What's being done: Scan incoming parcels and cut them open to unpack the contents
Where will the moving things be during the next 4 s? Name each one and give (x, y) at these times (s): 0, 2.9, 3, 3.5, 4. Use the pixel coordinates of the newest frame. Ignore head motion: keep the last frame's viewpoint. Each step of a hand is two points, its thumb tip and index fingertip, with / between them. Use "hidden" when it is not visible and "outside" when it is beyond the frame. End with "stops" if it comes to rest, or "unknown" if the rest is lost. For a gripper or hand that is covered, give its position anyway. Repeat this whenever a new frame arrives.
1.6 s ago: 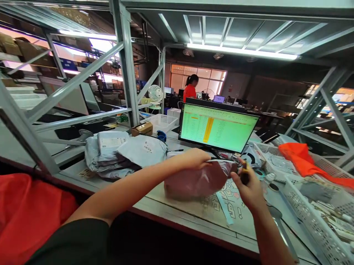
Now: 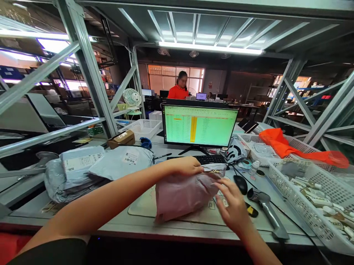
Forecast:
gray China Post mailer bag: (185, 194) (211, 205) (200, 205) (195, 222) (198, 227)
left hand: (205, 171)/(197, 177) (209, 226)/(215, 214) (218, 240)/(223, 220) (195, 245)/(192, 247) unknown
right hand: (217, 193)/(214, 182) (221, 214)/(223, 225) (214, 216)/(212, 224) (204, 209)/(206, 208) (223, 205)/(221, 204)

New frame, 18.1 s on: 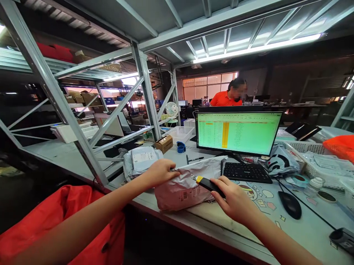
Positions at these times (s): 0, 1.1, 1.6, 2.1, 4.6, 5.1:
gray mailer bag with barcode label: (187, 187) (185, 189) (189, 201) (193, 201) (204, 194) (209, 189)
black and yellow utility knife: (210, 186) (267, 206) (275, 219) (275, 219) hidden hidden
left hand: (178, 173)/(170, 175) (187, 167)/(183, 170) (202, 180)/(194, 187) (199, 182)/(189, 189) (185, 181)/(191, 181) (192, 184)/(199, 182)
right hand: (213, 192)/(209, 182) (267, 206)/(267, 203) (202, 190)/(198, 180) (206, 192)/(205, 200) (212, 197)/(212, 204) (201, 189)/(204, 195)

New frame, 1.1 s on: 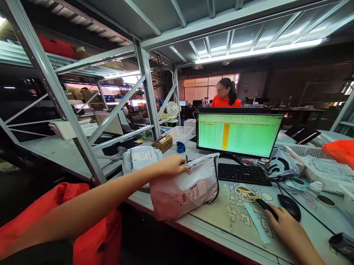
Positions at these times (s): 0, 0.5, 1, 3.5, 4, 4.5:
gray mailer bag with barcode label: (185, 190) (189, 202) (193, 202) (204, 195) (209, 190) (218, 210)
black and yellow utility knife: (267, 208) (276, 222) (276, 222) hidden hidden hidden
left hand: (188, 168)/(184, 170) (203, 181)/(195, 188) (200, 182)/(189, 190) (185, 182)/(192, 182) (192, 185)/(200, 182) (184, 179)/(182, 188)
right hand: (267, 208)/(266, 206) (202, 191)/(199, 180) (207, 193)/(206, 201) (212, 198)/(211, 205) (201, 190)/(204, 196) (217, 217)/(226, 227)

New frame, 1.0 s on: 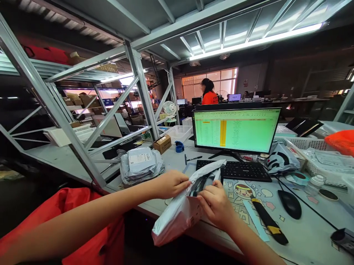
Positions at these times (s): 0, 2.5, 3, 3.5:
gray mailer bag with barcode label: (185, 205) (199, 196) (204, 190) (213, 211)
left hand: (193, 184)/(182, 192) (178, 183)/(186, 183) (185, 186)/(194, 183) (180, 180)/(179, 189)
right hand: (199, 195)/(199, 202) (207, 199)/(207, 205) (196, 191)/(199, 197) (211, 218)/(221, 228)

